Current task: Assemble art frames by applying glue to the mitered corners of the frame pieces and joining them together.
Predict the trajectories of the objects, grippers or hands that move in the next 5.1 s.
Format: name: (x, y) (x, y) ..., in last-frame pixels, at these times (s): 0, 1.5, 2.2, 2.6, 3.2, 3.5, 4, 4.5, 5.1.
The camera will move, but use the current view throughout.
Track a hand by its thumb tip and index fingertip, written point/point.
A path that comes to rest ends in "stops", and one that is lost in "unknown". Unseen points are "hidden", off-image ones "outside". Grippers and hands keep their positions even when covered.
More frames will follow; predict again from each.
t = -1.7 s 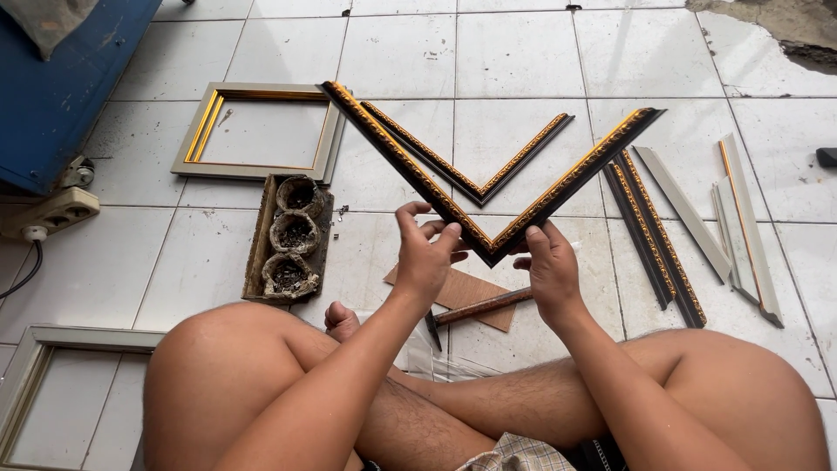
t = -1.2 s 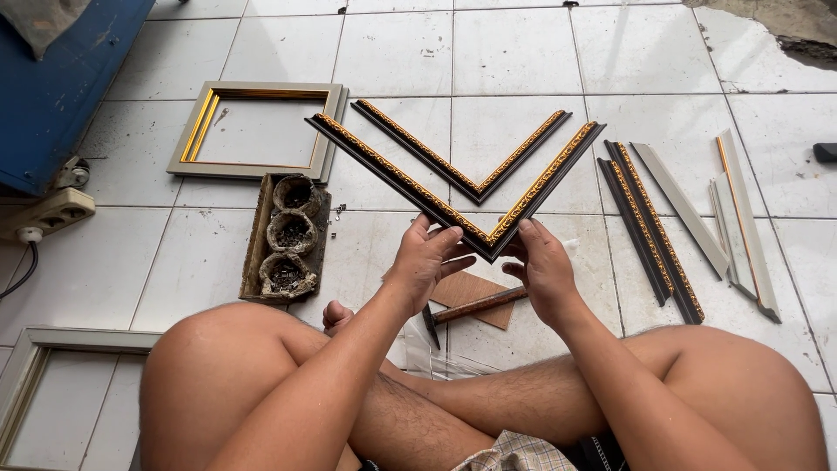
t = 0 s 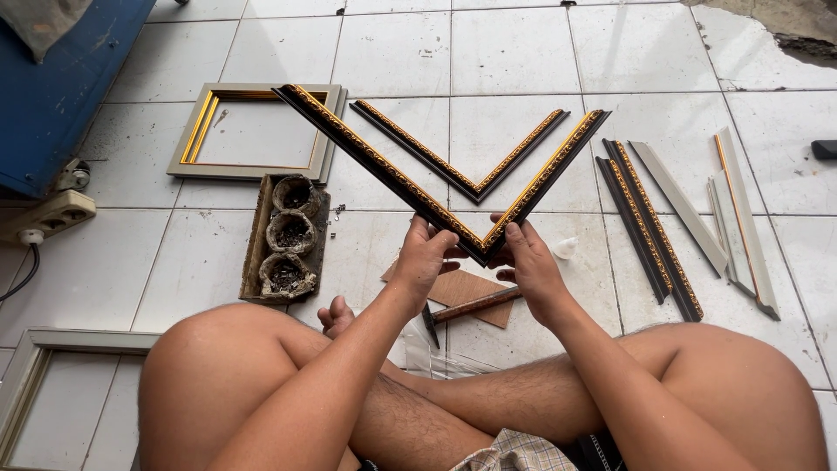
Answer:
black and gold L-shaped frame half: (484, 254) (480, 255) (486, 252) (480, 253) (482, 253) (483, 255) (514, 248) (566, 235) (595, 225)
left hand: (456, 240)/(450, 224) (457, 239)/(450, 218) (457, 239)/(450, 223) (453, 240)/(446, 223) (454, 240)/(447, 223) (454, 240)/(448, 226) (420, 222)/(415, 211) (461, 231)/(456, 221) (492, 226)/(478, 239)
right hand: (510, 224)/(493, 217) (504, 227)/(495, 242) (506, 226)/(490, 222) (503, 227)/(488, 224) (503, 228)/(489, 223) (509, 225)/(496, 218) (541, 210)/(516, 204) (495, 221)/(479, 227) (532, 197)/(510, 201)

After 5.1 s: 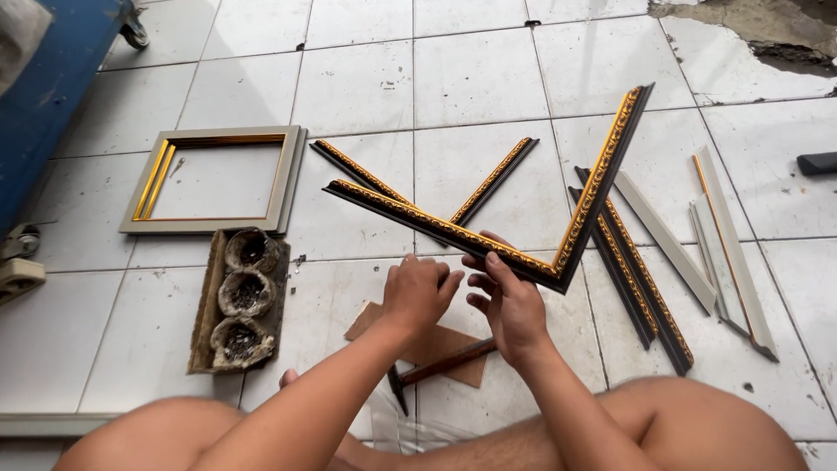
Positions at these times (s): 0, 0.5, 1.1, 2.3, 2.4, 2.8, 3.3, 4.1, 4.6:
black and gold L-shaped frame half: (560, 279) (540, 262) (524, 248) (448, 218) (452, 219) (464, 193) (466, 184) (468, 185) (466, 194)
black and gold L-shaped frame half: (445, 238) (443, 221) (372, 279) (351, 305) stops
left hand: (456, 275)/(444, 288) (464, 226)/(458, 205) (393, 298)/(391, 273) (413, 347)/(424, 316) (424, 350)/(426, 310) (421, 371)/(434, 348) (392, 384)/(406, 363) (396, 395)/(410, 368) (393, 410)/(406, 384)
right hand: (489, 251)/(468, 254) (478, 248)/(467, 235) (481, 258)/(467, 270) (484, 346)/(467, 340) (461, 363)/(444, 365) (486, 346)/(478, 348) (496, 344)/(487, 337) (496, 346)/(485, 335) (492, 352)/(482, 341)

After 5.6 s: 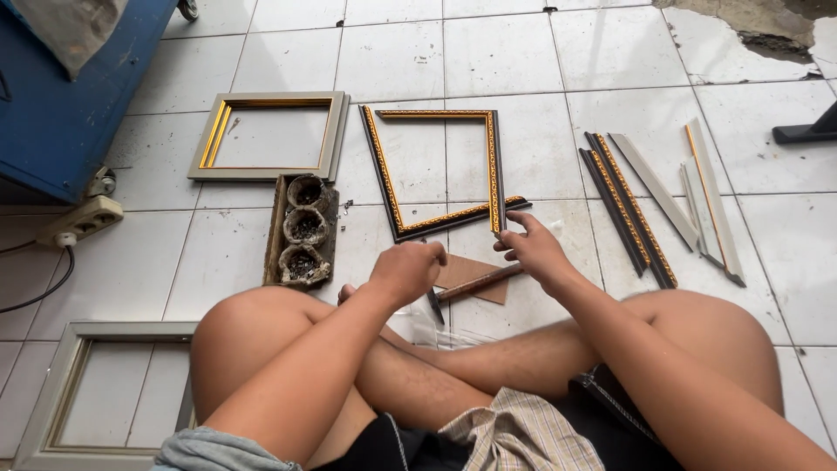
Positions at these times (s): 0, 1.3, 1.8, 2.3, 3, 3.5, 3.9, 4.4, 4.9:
black and gold L-shaped frame half: (492, 115) (481, 77) (490, 83) (498, 88) (502, 86) (502, 83) (501, 86) stops
black and gold L-shaped frame half: (399, 235) (379, 229) (362, 224) (360, 217) (361, 213) (363, 198) (354, 198) stops
left hand: (436, 263)/(440, 265) (426, 232)/(443, 219) (429, 235)/(451, 223) (434, 234)/(451, 229) (450, 238)/(450, 224) (446, 222)/(449, 205) (437, 223)/(442, 209) (444, 239)/(447, 226) (471, 208)/(466, 196)
right hand: (504, 234)/(510, 216) (498, 203)/(501, 199) (499, 221)/(506, 219) (497, 224)/(501, 234) (496, 223)/(502, 232) (487, 215)/(482, 198) (495, 204)/(506, 229) (488, 226)/(504, 235) (475, 230)/(485, 232)

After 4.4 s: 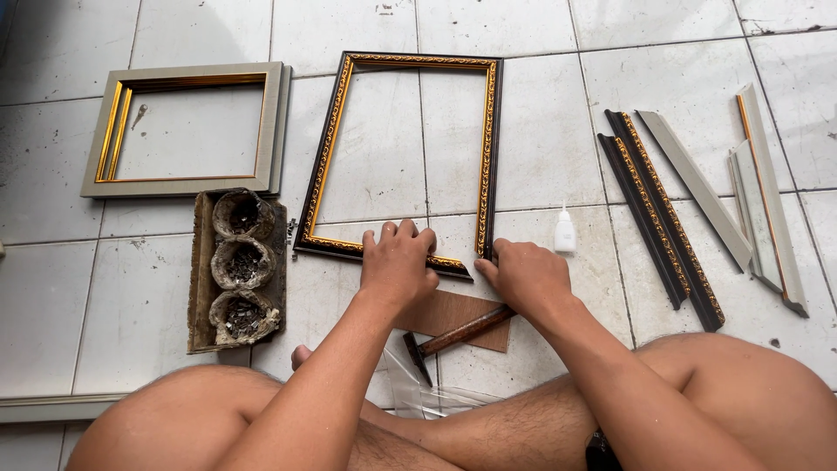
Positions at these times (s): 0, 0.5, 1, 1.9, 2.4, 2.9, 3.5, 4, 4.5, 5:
left hand: (425, 271)/(429, 254) (459, 239)/(451, 220) (457, 230)/(464, 218) (451, 230)/(461, 215) (474, 253)/(461, 220) (463, 248)/(466, 236) (435, 272)/(444, 255) stops
right hand: (482, 260)/(503, 268) (466, 266)/(478, 266) (467, 248)/(461, 257) (472, 226)/(483, 265) (478, 220)/(478, 263) (487, 231)/(487, 228) (482, 259)/(488, 270) stops

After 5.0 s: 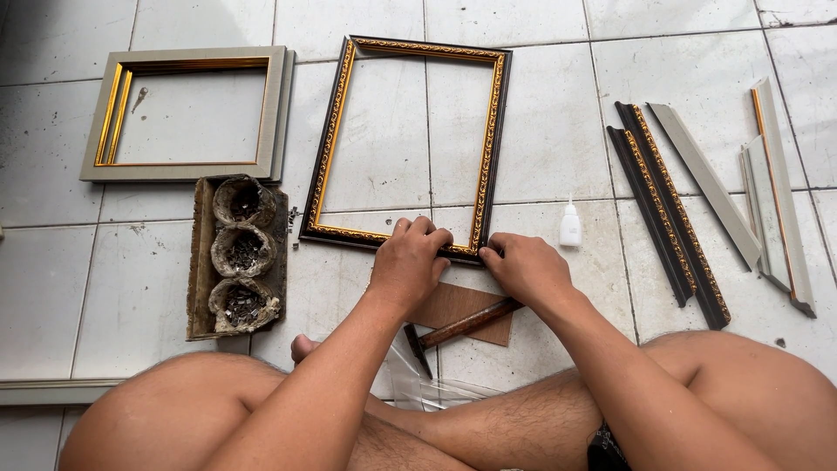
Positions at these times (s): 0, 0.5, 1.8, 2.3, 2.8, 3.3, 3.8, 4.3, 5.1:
small white glue bottle: (569, 228) (569, 228) (569, 228) (569, 228) (569, 228) (569, 228) (569, 228) (553, 234) (507, 272)
left hand: (443, 263)/(447, 244) (444, 265)/(448, 246) (455, 262)/(457, 243) (458, 252)/(476, 243) stops
right hand: (486, 246)/(492, 260) (486, 248)/(492, 261) (484, 247)/(490, 260) (486, 250)/(492, 261) (488, 255)/(486, 273) (580, 198)/(582, 204) (585, 218)/(598, 218) (543, 243)/(556, 239) (511, 287)/(525, 276)

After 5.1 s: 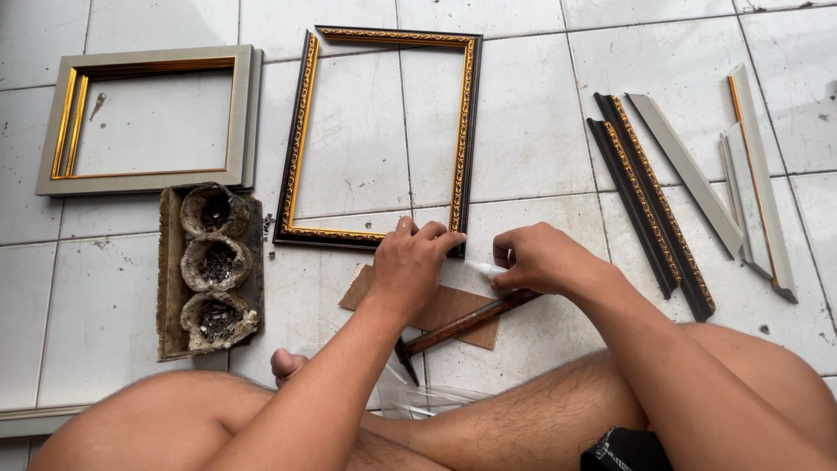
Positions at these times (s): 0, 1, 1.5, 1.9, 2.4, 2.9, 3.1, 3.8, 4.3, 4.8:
small white glue bottle: (492, 272) (490, 270) (490, 269) (489, 270) (489, 269) (515, 245) (545, 189) stops
right hand: (496, 287)/(509, 276) (493, 280)/(507, 273) (495, 279)/(506, 274) (496, 278)/(508, 273) (495, 279)/(509, 275) (511, 253)/(517, 240) (535, 204)/(543, 183) (560, 223)/(568, 206) (458, 262)/(472, 252) (485, 245)/(474, 238)

